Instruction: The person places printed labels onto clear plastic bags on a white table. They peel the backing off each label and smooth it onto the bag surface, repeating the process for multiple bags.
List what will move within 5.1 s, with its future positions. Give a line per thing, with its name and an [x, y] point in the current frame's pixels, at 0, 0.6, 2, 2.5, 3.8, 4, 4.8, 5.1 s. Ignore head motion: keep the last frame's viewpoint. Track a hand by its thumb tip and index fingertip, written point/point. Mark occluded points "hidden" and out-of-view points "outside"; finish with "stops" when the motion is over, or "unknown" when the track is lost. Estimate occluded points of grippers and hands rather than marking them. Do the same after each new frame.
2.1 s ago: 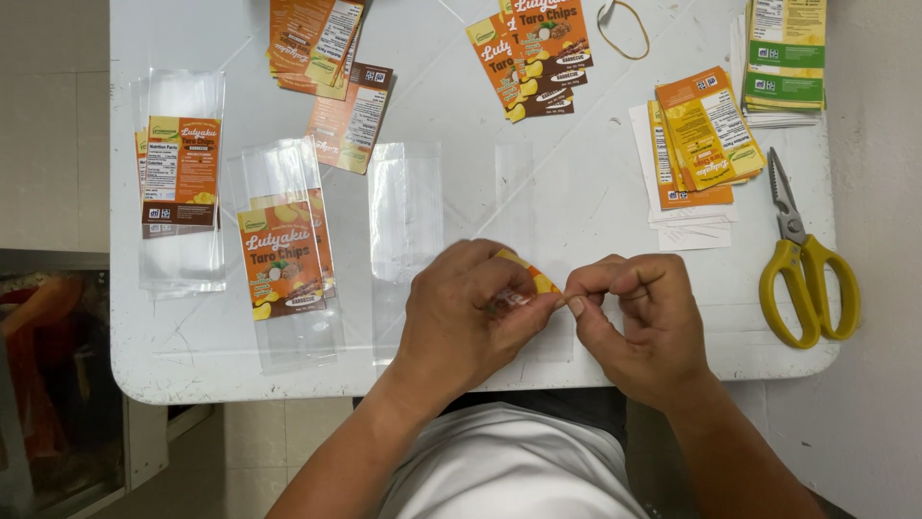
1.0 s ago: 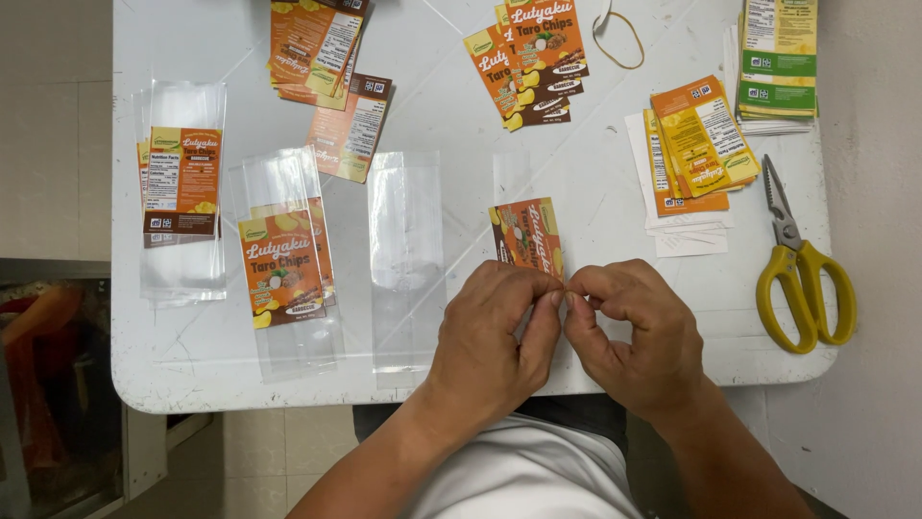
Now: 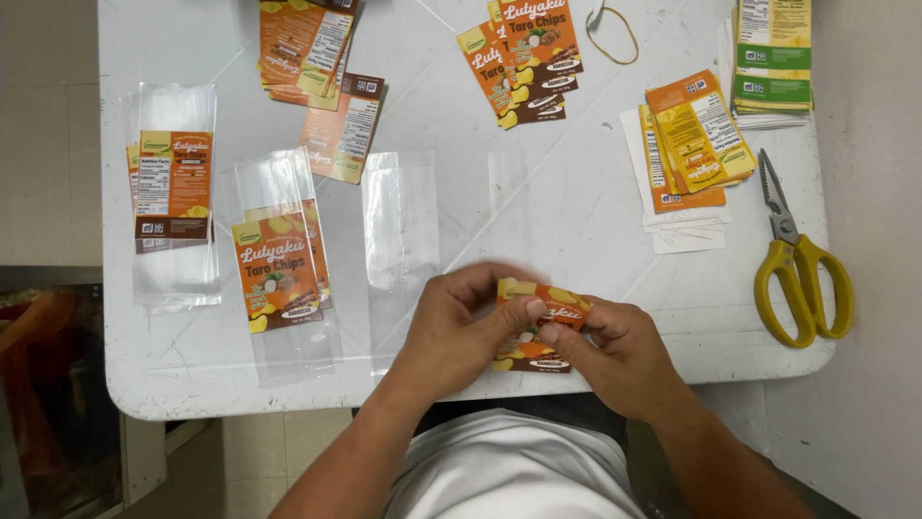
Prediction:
orange taro chips label: [540, 326] [528, 269] [529, 256] stops
left hand: [550, 305]/[543, 287] [516, 273]/[488, 204] [523, 285]/[516, 249] stops
right hand: [548, 331]/[533, 318] [545, 278]/[579, 294] [559, 275]/[586, 282] [556, 328]/[590, 301] [563, 284]/[587, 289] [561, 281]/[586, 289] [563, 282]/[586, 290] [557, 255]/[583, 256]

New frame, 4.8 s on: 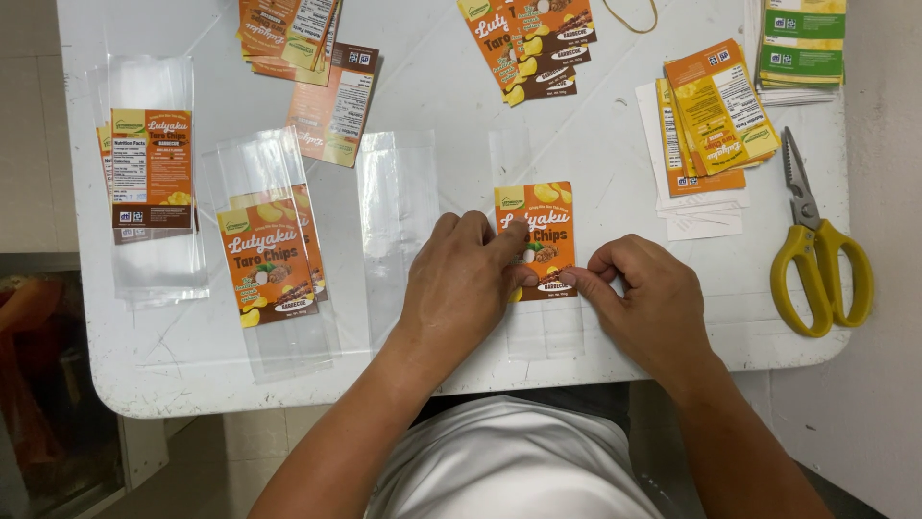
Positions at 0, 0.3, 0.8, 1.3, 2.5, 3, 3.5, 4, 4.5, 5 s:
orange taro chips label: [536, 241] [536, 241] [535, 243] [535, 244] [533, 234] [516, 278] [263, 247] [281, 255] stops
clear plastic bag: [536, 244] [536, 244] [536, 244] [536, 244] [533, 252] [517, 283] [264, 257] [283, 261] stops
white label backing paper: hidden hidden hidden hidden [393, 354] [250, 299] [54, 287] outside outside outside
clear plastic bag: [398, 238] [398, 238] [398, 238] [398, 238] [398, 238] [398, 238] [398, 238] [398, 238] [398, 238] [410, 274]
left hand: [533, 273]/[523, 229] [530, 271]/[523, 229] [531, 272]/[520, 229] [529, 270]/[522, 229] [371, 364]/[352, 366] [212, 353]/[206, 333] [50, 377]/[53, 337] [274, 74]/[270, 27] outside [433, 394]/[406, 307]
right hand: [573, 269]/[597, 277] [568, 241]/[596, 242] [539, 212]/[580, 192] [575, 151]/[591, 164] [487, 322]/[498, 271] [539, 377]/[516, 343] [252, 364]/[244, 329] [514, 262]/[514, 244] [529, 245]/[528, 231] [533, 235]/[532, 204]

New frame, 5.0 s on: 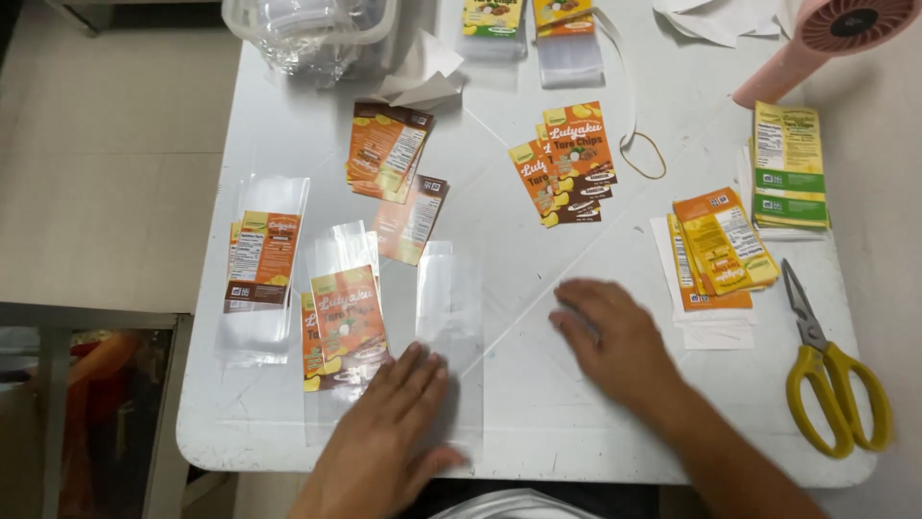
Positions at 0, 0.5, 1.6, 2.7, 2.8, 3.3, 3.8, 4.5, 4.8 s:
orange taro chips label: [579, 147] [573, 146] [660, 283] [543, 387] [545, 387] [544, 378] [545, 368] [544, 361] [544, 360]
clear plastic bag: [449, 346] [449, 355] [560, 345] [586, 350] stops
left hand: [463, 455]/[447, 372] [425, 468]/[429, 441] [578, 460]/[571, 417] [580, 385]/[552, 401] [582, 386]/[552, 403] [588, 386]/[550, 405] [585, 380]/[544, 401] [578, 375]/[544, 397] [577, 371]/[544, 397]
right hand: [557, 320]/[557, 294] [562, 152]/[585, 151] [682, 292]/[691, 276] [611, 387]/[622, 359] [609, 388]/[623, 362] [606, 393]/[624, 375] [605, 390]/[625, 377] [604, 390]/[619, 381] [604, 388]/[617, 382]

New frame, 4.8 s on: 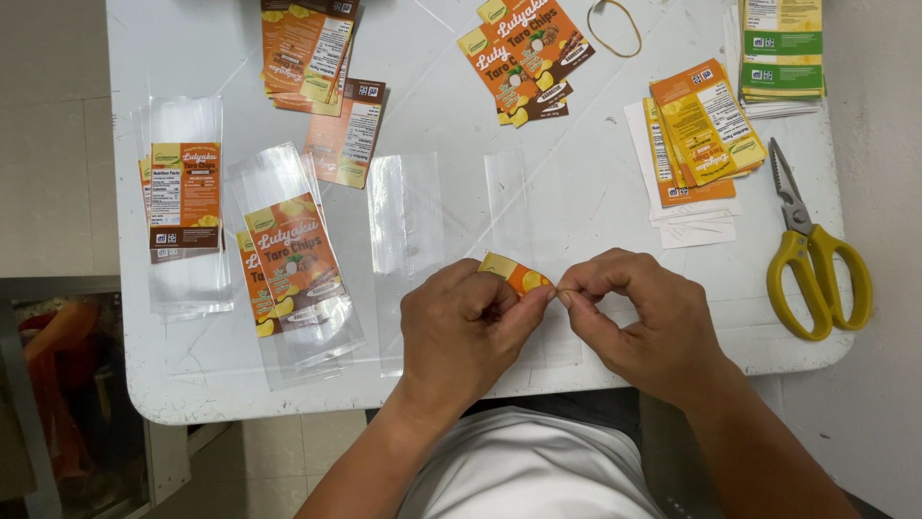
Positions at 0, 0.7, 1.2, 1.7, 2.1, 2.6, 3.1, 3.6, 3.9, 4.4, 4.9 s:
orange taro chips label: [511, 280] [515, 274] [509, 258] [516, 259] [521, 257] [507, 266] [501, 281] [502, 282] [504, 281] [507, 279] [510, 274]
left hand: [543, 286]/[509, 318] [554, 281]/[526, 278] [514, 290]/[495, 225] [518, 293]/[496, 206] [536, 288]/[502, 218] [548, 292]/[520, 295] [546, 287]/[513, 302] [547, 292]/[514, 304] [547, 287]/[515, 304] [546, 283]/[516, 303] [548, 278]/[520, 298]
right hand: [574, 301]/[587, 293] [582, 290]/[614, 279] [575, 262]/[579, 242] [547, 290]/[544, 242] [542, 270]/[555, 232] [548, 281]/[559, 249] [566, 294]/[579, 277] [566, 296]/[584, 272] [570, 295]/[592, 268] [572, 290]/[595, 265] [573, 283]/[594, 267]

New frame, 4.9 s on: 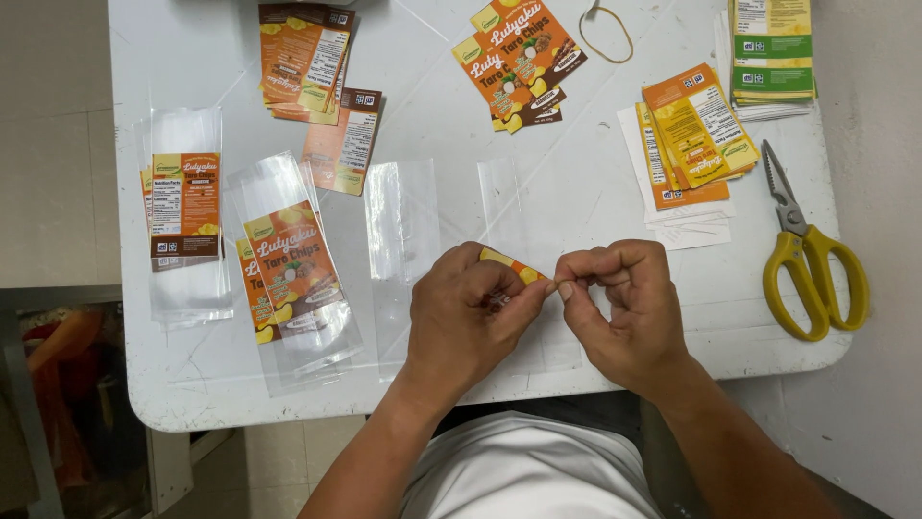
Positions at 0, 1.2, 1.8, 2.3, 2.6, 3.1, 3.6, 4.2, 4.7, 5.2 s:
orange taro chips label: [506, 277] [503, 281] [508, 303] [501, 293] [503, 291] [505, 288] [505, 252] stops
left hand: [543, 281]/[516, 301] [542, 284]/[521, 284] [544, 292]/[523, 292] [543, 290]/[521, 293] [538, 287]/[518, 292] [538, 285]/[519, 293] [539, 291]/[537, 283] [540, 290]/[547, 296] [538, 290]/[541, 303] [536, 294]/[538, 303]
right hand: [568, 286]/[587, 269] [565, 287]/[586, 264] [571, 292]/[592, 267] [566, 296]/[588, 271] [564, 295]/[587, 272] [563, 294]/[585, 274] [573, 289]/[613, 264] [564, 286]/[582, 268] [563, 288]/[578, 276] [564, 291]/[586, 277]

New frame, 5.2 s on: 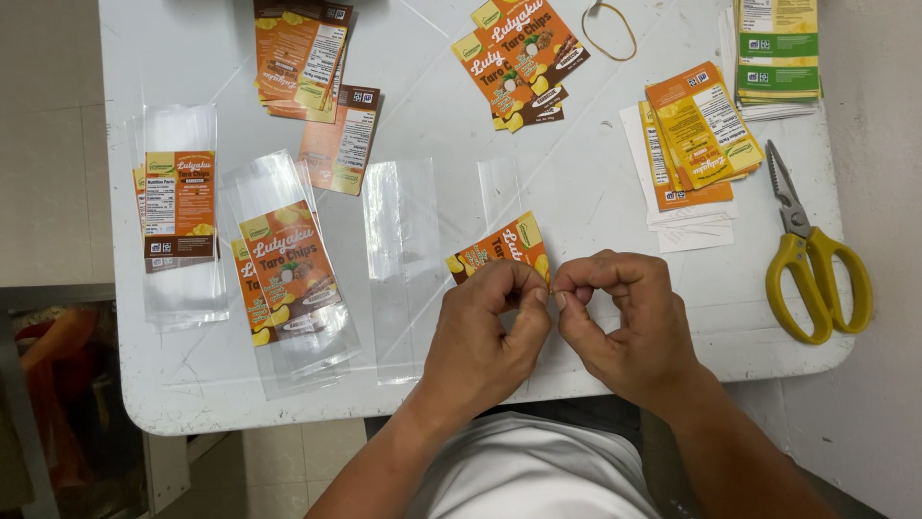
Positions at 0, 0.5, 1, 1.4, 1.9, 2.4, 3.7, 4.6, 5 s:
orange taro chips label: [500, 251] [500, 251] [497, 254] [499, 257] [500, 261] [538, 337] [528, 258] stops
left hand: [536, 296]/[539, 305] [538, 297]/[544, 303] [534, 297]/[539, 312] [540, 298]/[545, 307] [546, 300]/[553, 306] [511, 313]/[514, 316] [511, 273]/[506, 235] [524, 296]/[518, 264] [523, 289]/[515, 258]
right hand: [565, 293]/[588, 279] [562, 291]/[581, 287] [561, 296]/[578, 296] [572, 299]/[598, 286] [572, 298]/[595, 279] [589, 271]/[601, 256] [555, 272]/[586, 280] [565, 271]/[591, 280] [565, 268]/[591, 276]

